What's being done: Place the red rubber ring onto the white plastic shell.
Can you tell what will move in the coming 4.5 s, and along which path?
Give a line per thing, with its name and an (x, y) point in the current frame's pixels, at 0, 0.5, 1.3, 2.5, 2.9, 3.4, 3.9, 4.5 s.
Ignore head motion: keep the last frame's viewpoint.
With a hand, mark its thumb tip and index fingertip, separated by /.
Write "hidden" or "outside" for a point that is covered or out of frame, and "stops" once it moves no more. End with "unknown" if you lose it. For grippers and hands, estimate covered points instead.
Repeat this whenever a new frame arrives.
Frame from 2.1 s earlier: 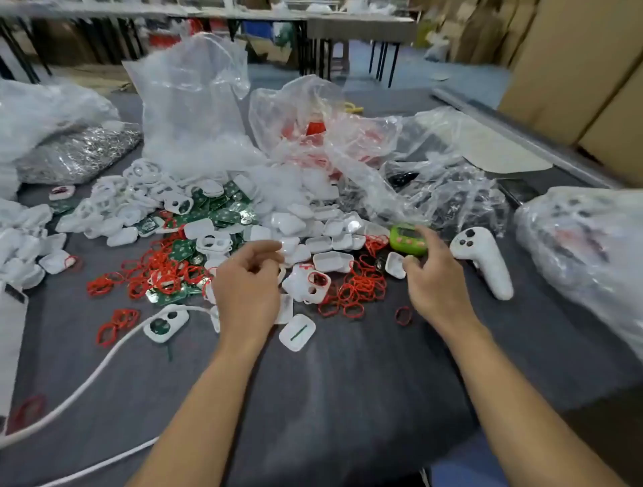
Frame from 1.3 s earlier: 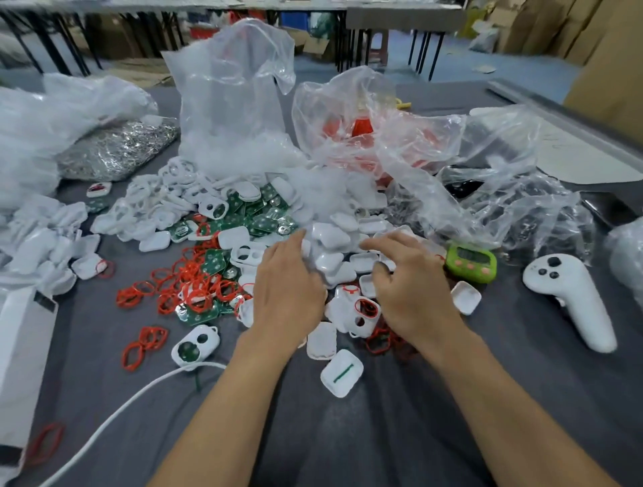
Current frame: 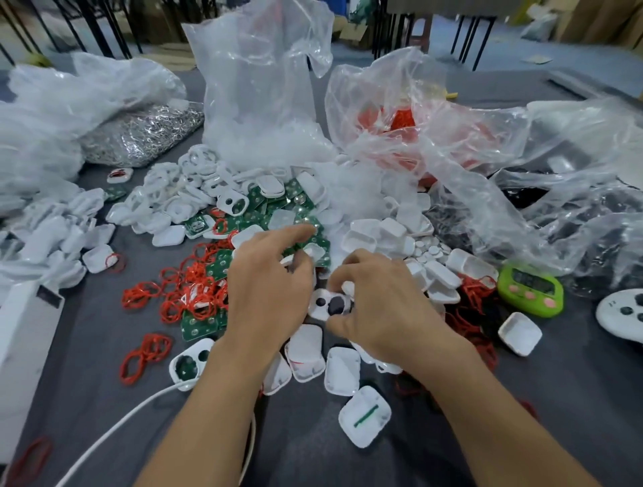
white plastic shell with two holes: (329, 305) (336, 295) (347, 278) (370, 300) (353, 281) (314, 267) (331, 274) (351, 276)
red rubber ring: hidden hidden hidden hidden hidden (368, 291) (374, 271) (368, 262)
left hand: (298, 252)/(314, 225) (347, 260)/(345, 257) (352, 272)/(356, 261) (366, 286)/(382, 266) (351, 273)/(359, 264) (311, 235)/(345, 250) (343, 263)/(354, 262) (357, 285)/(364, 257)
right hand: (327, 316)/(325, 286) (402, 241)/(403, 254) (470, 292)/(444, 291) (370, 268)/(366, 259) (393, 246)/(391, 247) (375, 283)/(373, 282) (382, 262)/(379, 266) (368, 257)/(373, 250)

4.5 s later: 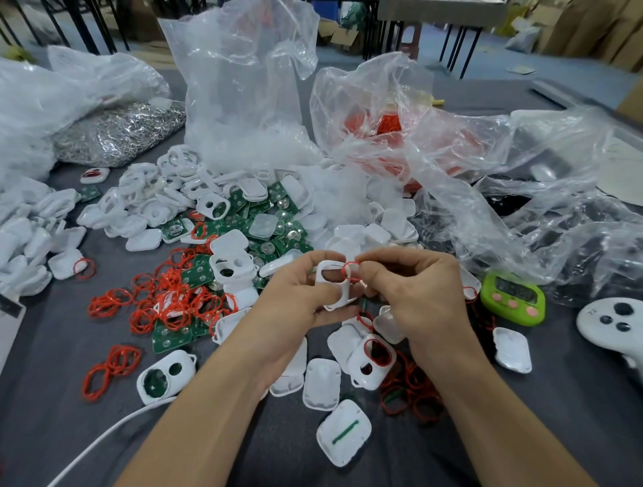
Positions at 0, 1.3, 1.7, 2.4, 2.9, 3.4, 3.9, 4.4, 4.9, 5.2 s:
white plastic shell with two holes: (335, 284) (336, 287) (334, 293) (337, 288) (341, 292) (343, 290) (340, 292) (333, 294) (342, 295) (330, 270)
red rubber ring: (351, 270) (342, 272) (341, 273) (341, 276) (341, 278) (344, 279) (341, 279) (335, 284) (342, 284) (335, 266)
left hand: (340, 294)/(348, 264) (328, 261)/(360, 268) (337, 273)/(366, 279) (340, 276)/(360, 265) (352, 279)/(371, 274) (360, 294)/(371, 281) (353, 292)/(369, 285) (346, 306)/(365, 293) (348, 310)/(374, 283) (340, 273)/(352, 249)
right hand: (351, 265)/(356, 258) (346, 281)/(337, 260) (348, 282)/(334, 265) (352, 271)/(357, 253) (353, 282)/(346, 263) (352, 287)/(350, 266) (348, 278)/(346, 265) (342, 288)/(347, 278) (345, 296)/(350, 276) (344, 274)/(343, 265)

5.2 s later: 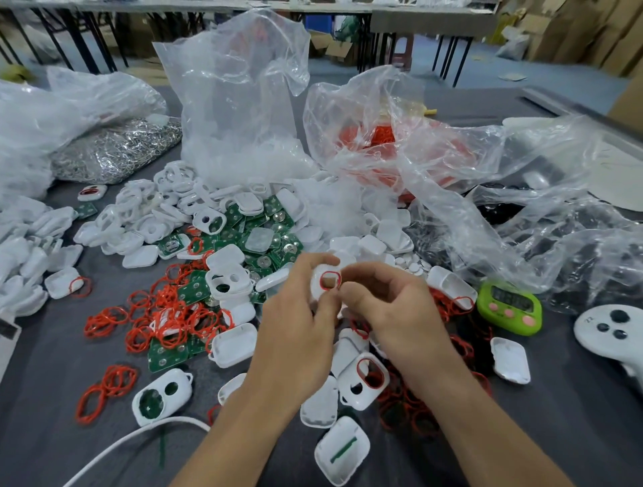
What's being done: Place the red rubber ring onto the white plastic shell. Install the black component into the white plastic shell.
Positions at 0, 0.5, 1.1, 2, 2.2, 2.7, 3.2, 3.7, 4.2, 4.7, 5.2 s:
white plastic shell with two holes: (325, 284) (350, 293) (183, 255) (201, 249) (241, 253) (191, 256) (244, 260) (306, 283) stops
red rubber ring: (331, 280) (351, 281) (285, 263) (199, 240) hidden hidden hidden hidden hidden hidden hidden
left hand: (336, 287)/(347, 264) (338, 279)/(348, 268) (178, 248)/(191, 246) (215, 249)/(210, 240) (251, 251)/(245, 232) (194, 242)/(200, 239) (248, 244)/(258, 244) (311, 266)/(323, 263) stops
right hand: (339, 288)/(338, 279) (346, 275)/(336, 275) (278, 249)/(262, 257) (275, 208)/(270, 212) (314, 246)/(308, 228) (293, 240)/(288, 246) (362, 231)/(348, 231) (435, 250)/(424, 245) (475, 221)/(458, 232) (483, 220)/(479, 222) (472, 203)/(467, 209)

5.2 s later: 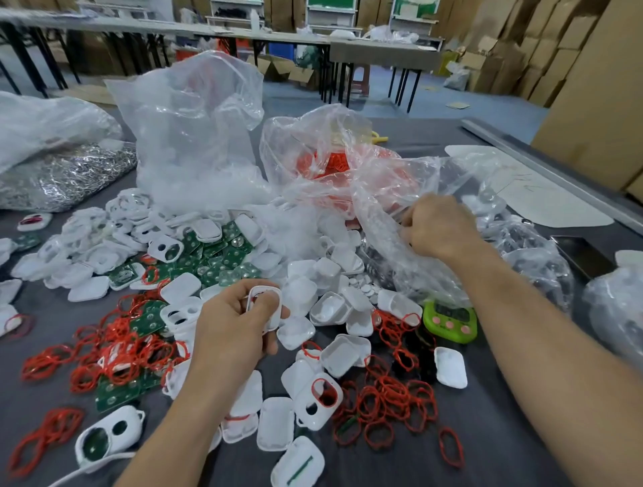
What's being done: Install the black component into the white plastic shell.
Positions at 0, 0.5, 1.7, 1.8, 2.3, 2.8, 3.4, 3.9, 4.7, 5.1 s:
white plastic shell with two holes: (264, 307) (281, 299) (278, 292) (274, 293) (286, 298) (301, 310) (246, 292) (259, 297) (283, 309) (288, 314)
red rubber ring: hidden (281, 291) hidden hidden (280, 289) (301, 301) (247, 284) (261, 289) (284, 301) hidden
black oval component: hidden (292, 277) (284, 287) (279, 287) (296, 325) (317, 374) (317, 374) (316, 366) (313, 290) (292, 311)
left hand: (271, 291)/(279, 291) (286, 305)/(302, 285) (283, 290)/(289, 278) (278, 292)/(282, 281) (277, 300)/(288, 285) (301, 302)/(298, 304) (245, 291)/(245, 290) (263, 295)/(264, 294) (287, 303)/(291, 293) (296, 322)/(312, 296)
right hand: (414, 226)/(411, 231) (299, 278)/(300, 283) (289, 281)/(291, 289) (282, 284)/(287, 291) (276, 300)/(277, 282) (290, 302)/(286, 292) (331, 389)/(309, 368) (321, 370)/(320, 359) (318, 290)/(308, 280) (300, 303)/(289, 297)

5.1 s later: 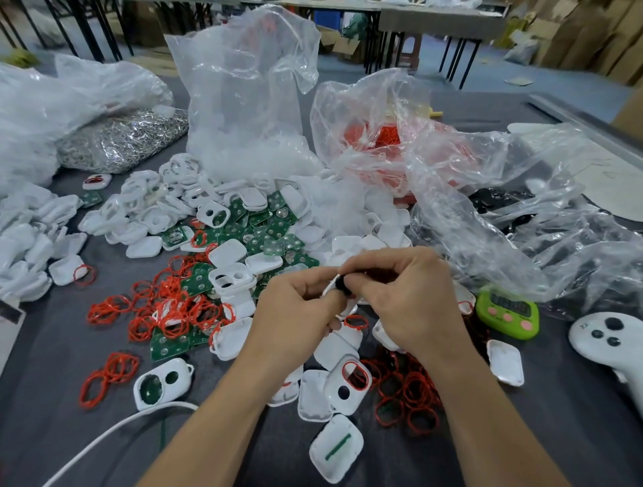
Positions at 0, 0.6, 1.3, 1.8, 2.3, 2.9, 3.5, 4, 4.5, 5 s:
black oval component: (343, 284) (337, 286) (327, 274) (327, 274) (330, 278) (333, 282) (336, 280) (324, 276) (327, 281) (328, 276)
left hand: (342, 297)/(360, 271) (338, 294)/(356, 280) (329, 283)/(337, 269) (332, 280)/(341, 274) (332, 281)/(342, 275) (325, 278)/(336, 273) (335, 280)/(344, 272) (324, 280)/(335, 268) (323, 286)/(333, 272) (321, 273)/(338, 263)
right hand: (347, 278)/(338, 270) (338, 283)/(348, 293) (340, 276)/(339, 271) (339, 269)/(339, 272) (337, 270)/(342, 281) (333, 283)/(339, 295) (422, 258)/(405, 259) (408, 256)/(404, 257) (345, 282)/(345, 273) (344, 280)/(340, 271)

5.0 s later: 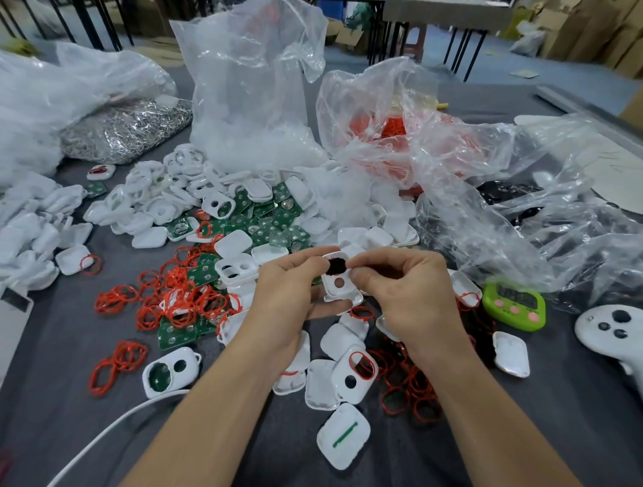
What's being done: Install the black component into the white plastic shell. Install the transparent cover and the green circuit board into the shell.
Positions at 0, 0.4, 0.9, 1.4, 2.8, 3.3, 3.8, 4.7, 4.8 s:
white plastic shell with two holes: (338, 275) (341, 271) (347, 270) (346, 263) (332, 279) (331, 286) (349, 276) (322, 258) (321, 258)
black oval component: (336, 266) (341, 262) (347, 262) (344, 255) (332, 268) (331, 273) (345, 267) (318, 250) (319, 250)
small white round button: (351, 272) (346, 279) hidden hidden hidden hidden (348, 287) (324, 267) (323, 267)
left hand: (327, 264)/(345, 254) (333, 262)/(353, 252) (343, 262)/(353, 249) (352, 274)/(356, 247) (333, 271)/(343, 259) (330, 282)/(348, 263) (341, 265)/(372, 268) (308, 249)/(334, 240) (308, 248)/(333, 239)
right hand: (351, 270)/(347, 261) (352, 274)/(347, 275) (352, 267)/(353, 273) (348, 256)/(364, 268) (340, 275)/(351, 282) (340, 266)/(340, 277) (349, 255)/(349, 265) (361, 220)/(357, 209) (365, 212)/(369, 210)

